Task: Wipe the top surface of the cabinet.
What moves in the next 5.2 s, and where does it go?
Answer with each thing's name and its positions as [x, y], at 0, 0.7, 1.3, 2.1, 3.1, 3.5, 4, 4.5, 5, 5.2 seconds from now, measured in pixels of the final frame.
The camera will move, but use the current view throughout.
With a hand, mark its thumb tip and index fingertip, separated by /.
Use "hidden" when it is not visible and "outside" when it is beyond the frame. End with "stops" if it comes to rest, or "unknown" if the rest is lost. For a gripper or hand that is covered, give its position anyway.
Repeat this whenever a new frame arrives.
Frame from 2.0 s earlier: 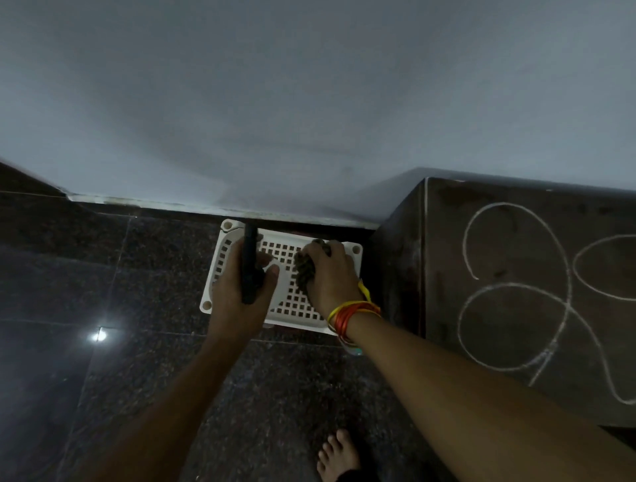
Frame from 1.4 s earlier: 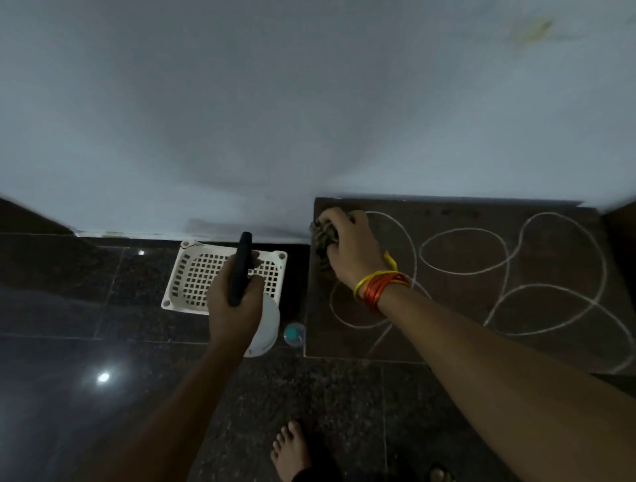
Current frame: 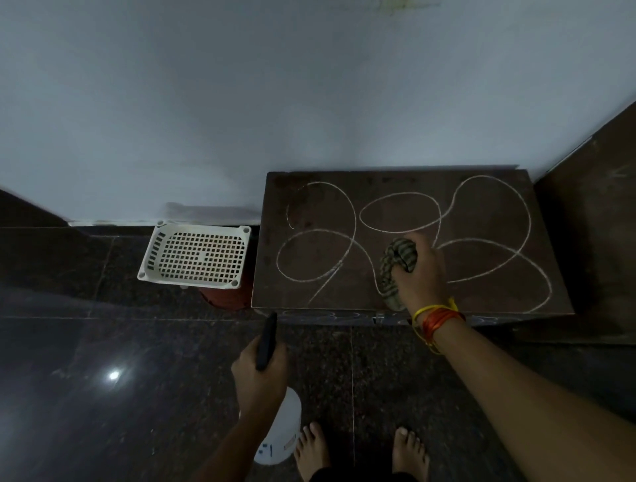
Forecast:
white spray bottle with black nozzle: [281, 409] [335, 404] [332, 323] [250, 388] [227, 330] [227, 314] [229, 296] [225, 296] [218, 287] [215, 273]
dark checkered cloth: [396, 267] [419, 272] [398, 259] [333, 253] [287, 234] [279, 267] [273, 270] [276, 263] [275, 258] [275, 231]
left hand: [279, 341]/[283, 351] [338, 335]/[338, 350] [334, 253]/[338, 264] [251, 318]/[252, 330] [230, 274]/[233, 283] [224, 262]/[228, 268] [228, 244]/[231, 246] [227, 243]/[229, 250] [222, 231]/[223, 244] [221, 219]/[222, 229]
right hand: [398, 266]/[402, 236] [415, 270]/[424, 245] [396, 256]/[405, 227] [328, 248]/[339, 222] [277, 252]/[281, 227] [273, 290]/[273, 261] [268, 313]/[265, 268] [265, 298]/[269, 261] [262, 284]/[269, 254] [261, 249]/[267, 222]

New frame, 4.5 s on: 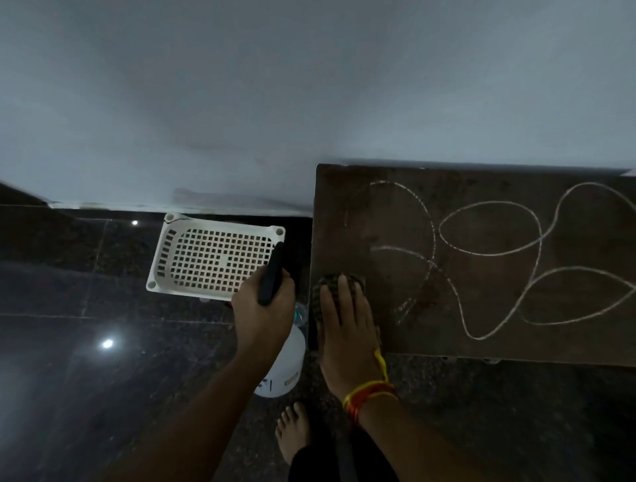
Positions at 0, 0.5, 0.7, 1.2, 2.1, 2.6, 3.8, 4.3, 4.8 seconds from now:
white spray bottle with black nozzle: [287, 351] [275, 338] [273, 321] [272, 303] [280, 281] [277, 296] [314, 358] [336, 356] [340, 349]
dark checkered cloth: [336, 292] [336, 286] [335, 249] [332, 242] [330, 179] [330, 231] [369, 289] [390, 263] [395, 267]
left hand: [284, 274]/[287, 285] [275, 258]/[277, 275] [274, 241]/[278, 257] [271, 225]/[275, 242] [280, 208]/[287, 218] [276, 221]/[282, 234] [310, 265]/[313, 283] [337, 258]/[339, 274] [339, 255]/[344, 269]
right hand: [322, 337]/[330, 290] [318, 318]/[328, 281] [316, 272]/[324, 238] [313, 275]/[322, 238] [317, 200]/[324, 172] [317, 258]/[323, 225] [354, 317]/[362, 283] [375, 289]/[383, 255] [378, 290]/[385, 261]

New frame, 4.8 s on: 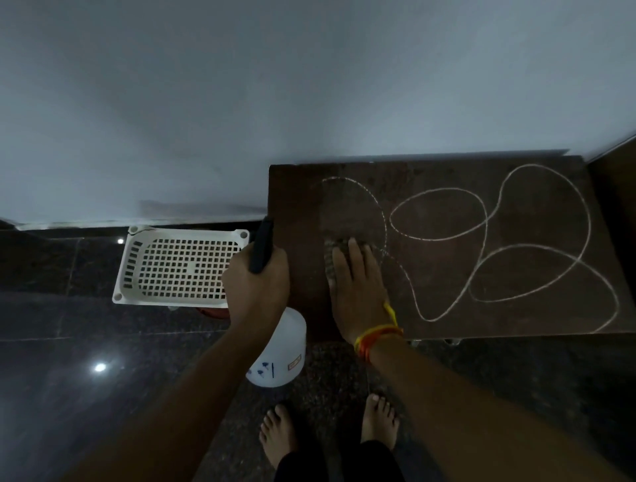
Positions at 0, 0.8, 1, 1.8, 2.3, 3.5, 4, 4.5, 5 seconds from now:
white spray bottle with black nozzle: [283, 337] [289, 309] [288, 294] [284, 283] [280, 286] [313, 315] [326, 353] [317, 391] [353, 380]
dark checkered cloth: [348, 257] [339, 233] [337, 226] [330, 182] [340, 192] [357, 202] [364, 269] [380, 308] [394, 299]
left hand: [279, 247]/[284, 260] [287, 224]/[293, 233] [287, 209]/[293, 221] [285, 202]/[288, 215] [280, 204]/[283, 215] [309, 229]/[313, 238] [322, 261]/[327, 272] [317, 289]/[319, 302] [350, 279]/[356, 294]
right hand: [333, 281]/[339, 252] [327, 260]/[332, 229] [323, 251]/[329, 223] [319, 205]/[324, 177] [329, 215]/[335, 187] [349, 224]/[351, 197] [355, 295]/[358, 264] [371, 342]/[374, 307] [380, 328]/[386, 295]

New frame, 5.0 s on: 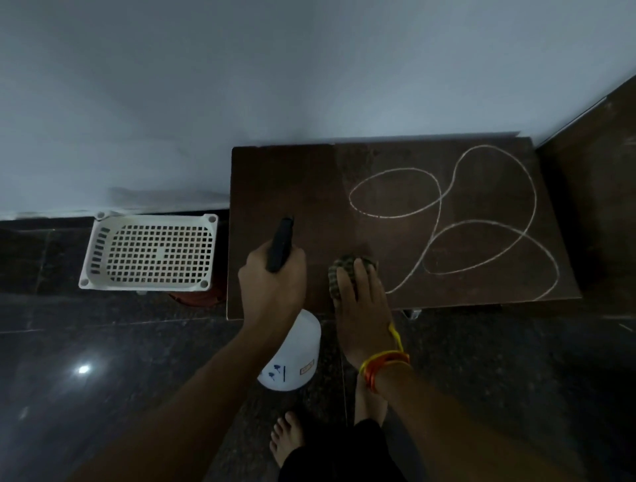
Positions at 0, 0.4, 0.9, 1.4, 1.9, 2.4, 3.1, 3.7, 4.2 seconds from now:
white spray bottle with black nozzle: [297, 341] [314, 310] [324, 291] [327, 261] [328, 249] [324, 248] [328, 260] [340, 294] [338, 337]
dark checkered cloth: [351, 274] [353, 241] [354, 217] [352, 184] [349, 154] [344, 146] [358, 156] [368, 222] [375, 262]
left hand: [296, 248]/[301, 262] [308, 223]/[314, 231] [317, 208]/[322, 214] [321, 182]/[326, 185] [321, 172]/[327, 179] [313, 174]/[319, 181] [317, 183]/[322, 190] [330, 207]/[336, 214] [335, 250]/[341, 258]
right hand: [338, 303]/[343, 271] [341, 268]/[346, 236] [343, 241]/[347, 213] [339, 205]/[344, 177] [334, 172]/[341, 146] [330, 165]/[335, 139] [346, 174]/[350, 151] [357, 244]/[360, 220] [361, 288]/[368, 258]

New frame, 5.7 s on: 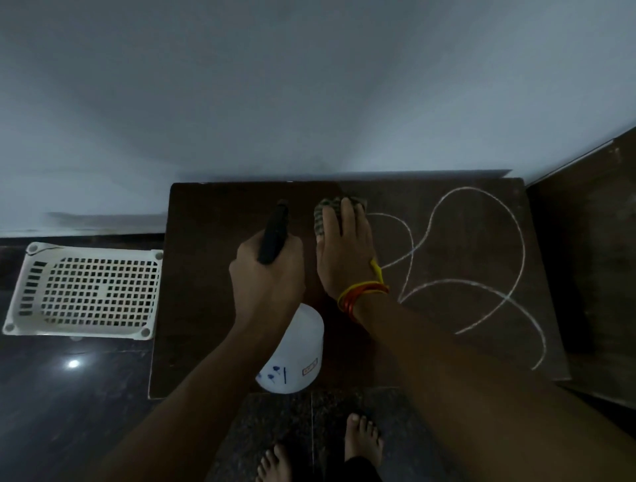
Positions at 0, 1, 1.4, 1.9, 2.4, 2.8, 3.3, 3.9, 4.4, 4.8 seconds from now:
white spray bottle with black nozzle: [298, 339] [300, 414] outside outside outside outside outside [400, 466] [378, 452] [367, 428]
dark checkered cloth: [339, 216] [344, 313] [345, 368] [465, 339] [553, 310] [542, 321] [454, 330] [412, 334] [402, 328] [396, 330]
left hand: [295, 238]/[299, 245] [291, 287]/[297, 302] [301, 357]/[312, 374] [396, 377]/[399, 400] [448, 424]/[450, 461] [425, 442]/[418, 481] [399, 373]/[403, 385] [378, 352]/[382, 363] [368, 337]/[368, 353] [360, 312]/[369, 326]
right hand: [321, 238]/[329, 208] [326, 355]/[333, 314] [333, 427]/[331, 377] [468, 374]/[467, 329] [547, 328]/[561, 292] [537, 338]/[547, 301] [444, 357]/[445, 317] [401, 375]/[400, 333] [390, 358]/[389, 316] [379, 362]/[385, 322]

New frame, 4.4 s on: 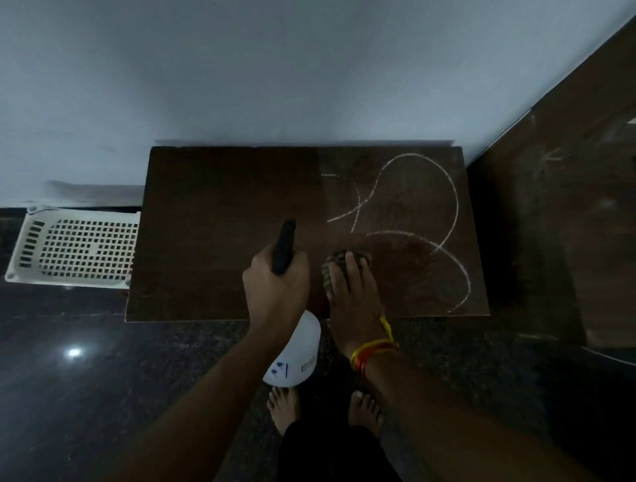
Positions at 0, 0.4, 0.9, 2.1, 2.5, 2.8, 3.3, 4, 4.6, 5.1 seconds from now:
white spray bottle with black nozzle: [299, 341] [289, 320] [284, 293] [279, 238] [279, 244] [274, 252] [305, 280] [332, 302] [355, 334] [373, 307]
dark checkered cloth: [345, 268] [341, 270] [338, 240] [335, 156] [329, 150] [371, 149] [367, 181] [363, 274] [398, 268] [406, 245]
left hand: [297, 254]/[297, 268] [290, 234]/[295, 242] [290, 208]/[294, 212] [285, 163]/[286, 164] [283, 170]/[285, 171] [278, 174]/[279, 178] [305, 197]/[308, 204] [330, 217]/[334, 227] [351, 248]/[355, 259] [366, 223]/[373, 231]
right hand: [334, 294]/[335, 258] [325, 298]/[331, 263] [323, 262]/[330, 234] [323, 173]/[330, 151] [315, 168]/[323, 145] [361, 165]/[368, 142] [356, 199]/[363, 179] [348, 312]/[356, 274] [385, 295]/[392, 264] [392, 268]/[399, 238]

